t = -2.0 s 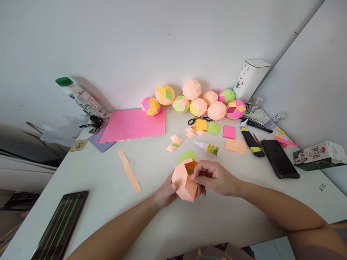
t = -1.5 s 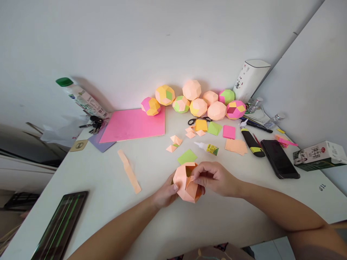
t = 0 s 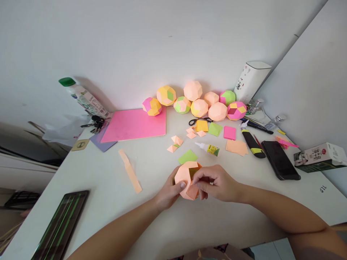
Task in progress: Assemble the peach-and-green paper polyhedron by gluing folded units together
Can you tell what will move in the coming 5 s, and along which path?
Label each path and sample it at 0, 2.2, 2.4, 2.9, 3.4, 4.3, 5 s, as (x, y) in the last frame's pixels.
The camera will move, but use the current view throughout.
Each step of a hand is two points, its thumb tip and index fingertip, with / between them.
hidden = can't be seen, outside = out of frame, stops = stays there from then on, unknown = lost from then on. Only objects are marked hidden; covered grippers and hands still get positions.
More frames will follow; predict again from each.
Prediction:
right hand: (195, 185)/(196, 188) (189, 187)/(197, 189) (189, 188)/(198, 190) (190, 188)/(201, 189) (193, 177)/(203, 188) (192, 187)/(195, 185) (190, 190)/(189, 191)

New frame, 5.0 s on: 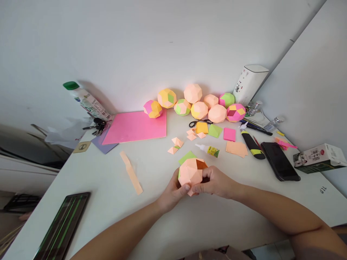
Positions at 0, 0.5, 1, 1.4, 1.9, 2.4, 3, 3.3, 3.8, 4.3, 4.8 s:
peach-and-green paper polyhedron: (192, 176) (192, 178) (192, 178) (193, 180) (191, 181) (191, 182) (190, 184) stops
small glue bottle with yellow-green label: (210, 150) (210, 150) (210, 150) (210, 150) (210, 149) (212, 141) (220, 172) (218, 174) (218, 179) stops
left hand: (190, 184)/(192, 169) (179, 175)/(196, 168) (184, 180)/(193, 167) (186, 183)/(194, 168) (181, 175)/(196, 171) (180, 175)/(197, 175) (179, 173)/(199, 173) (180, 174)/(200, 172) (180, 174)/(200, 174) stops
right hand: (190, 191)/(189, 192) (191, 193)/(196, 195) (192, 193)/(199, 189) (191, 188)/(204, 187) (209, 152)/(209, 148) (211, 145)/(210, 136) (218, 180)/(219, 167) (216, 182)/(216, 170) (215, 191)/(217, 175) stops

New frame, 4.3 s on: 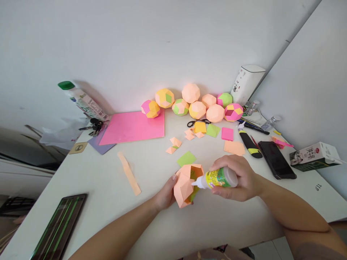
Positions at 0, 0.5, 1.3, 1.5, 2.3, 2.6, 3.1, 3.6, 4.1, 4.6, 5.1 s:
peach-and-green paper polyhedron: (188, 185) (188, 185) (187, 184) (187, 184) (187, 184) (187, 185) (183, 180) (189, 195) (185, 182) (184, 180) (187, 190)
small glue bottle with yellow-green label: (215, 178) (215, 177) (214, 180) (214, 180) (214, 171) (216, 165) (212, 144) (204, 148) (183, 135) (204, 148) (208, 161)
folded peach paper unit: (178, 143) (178, 143) (178, 143) (178, 143) (178, 143) (178, 143) (178, 143) (178, 143) (178, 143) (190, 156) (190, 165)
left hand: (178, 173)/(198, 174) (178, 173)/(198, 174) (177, 172)/(197, 178) (177, 172)/(197, 178) (177, 171)/(199, 173) (175, 171)/(197, 175) (170, 167)/(191, 168) (181, 182)/(199, 183) (175, 168)/(194, 171) (175, 170)/(192, 166) (181, 186)/(196, 168)
right hand: (212, 191)/(213, 175) (212, 189)/(213, 173) (212, 194)/(212, 174) (213, 195)/(212, 176) (211, 179)/(213, 167) (219, 166)/(217, 158) (217, 150)/(214, 141) (202, 160)/(203, 151) (180, 142)/(181, 137) (192, 156)/(198, 152) (194, 168)/(200, 165)

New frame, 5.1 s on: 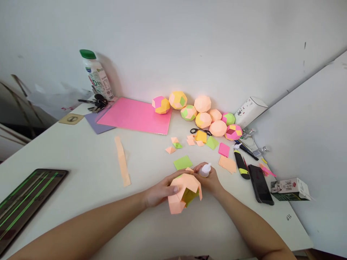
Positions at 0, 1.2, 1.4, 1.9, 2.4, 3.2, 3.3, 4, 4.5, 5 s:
peach-and-green paper polyhedron: (184, 193) (187, 197) (187, 198) (187, 200) (187, 201) (187, 201) (187, 201) (187, 199) (187, 198) (185, 191)
small glue bottle with yellow-green label: (205, 170) (210, 158) (207, 160) (204, 161) (205, 162) (206, 161) (206, 161) (207, 160) (207, 162) (209, 166)
left hand: (181, 187)/(194, 173) (183, 202)/(193, 175) (183, 205)/(194, 176) (184, 208)/(195, 178) (184, 209)/(195, 178) (184, 209)/(194, 179) (184, 209)/(194, 179) (184, 205)/(194, 177) (184, 203)/(193, 175) (181, 186)/(192, 171)
right hand: (191, 173)/(196, 172) (204, 157)/(210, 157) (200, 158)/(208, 160) (197, 162)/(208, 162) (197, 163)/(209, 163) (196, 163)/(210, 163) (196, 162)/(210, 163) (201, 163)/(206, 158) (207, 168)/(211, 163) (210, 170)/(214, 166)

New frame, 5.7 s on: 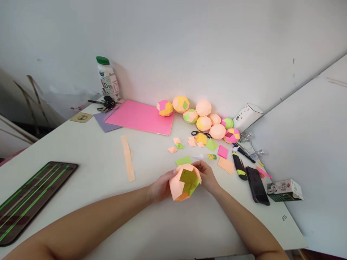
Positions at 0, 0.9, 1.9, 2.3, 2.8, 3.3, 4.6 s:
peach-and-green paper polyhedron: (185, 182) (182, 173) (181, 170) (182, 172) (181, 173) (182, 173) (185, 173)
folded peach paper unit: hidden (201, 159) (188, 172) (187, 175) (187, 175) (187, 176) (193, 175)
left hand: (179, 168)/(193, 176) (177, 161)/(190, 167) (178, 159)/(192, 166) (177, 162)/(189, 164) unknown
right hand: (191, 168)/(192, 167) (205, 158)/(202, 161) (189, 171)/(190, 176) (189, 173)/(189, 179) (189, 172)/(191, 178) (188, 174)/(190, 181) (189, 174)/(194, 181)

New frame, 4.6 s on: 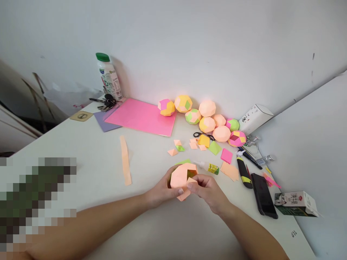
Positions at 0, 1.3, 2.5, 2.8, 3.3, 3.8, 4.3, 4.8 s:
peach-and-green paper polyhedron: (183, 181) hidden (190, 212) (190, 209) (189, 207) (189, 209) (189, 213) (190, 213)
small glue bottle with yellow-green label: (210, 168) (210, 168) (210, 168) (210, 168) (208, 167) (224, 176) (219, 181) (219, 181)
folded green paper unit: (181, 148) (181, 148) (198, 185) (197, 185) (196, 183) (196, 185) (198, 188) (199, 189)
right hand: (187, 183)/(192, 191) (188, 153)/(185, 148) (198, 185)/(196, 186) (198, 184)/(196, 184) (210, 173)/(208, 164) (223, 178)/(226, 170) (218, 179)/(219, 176) (218, 180)/(219, 176)

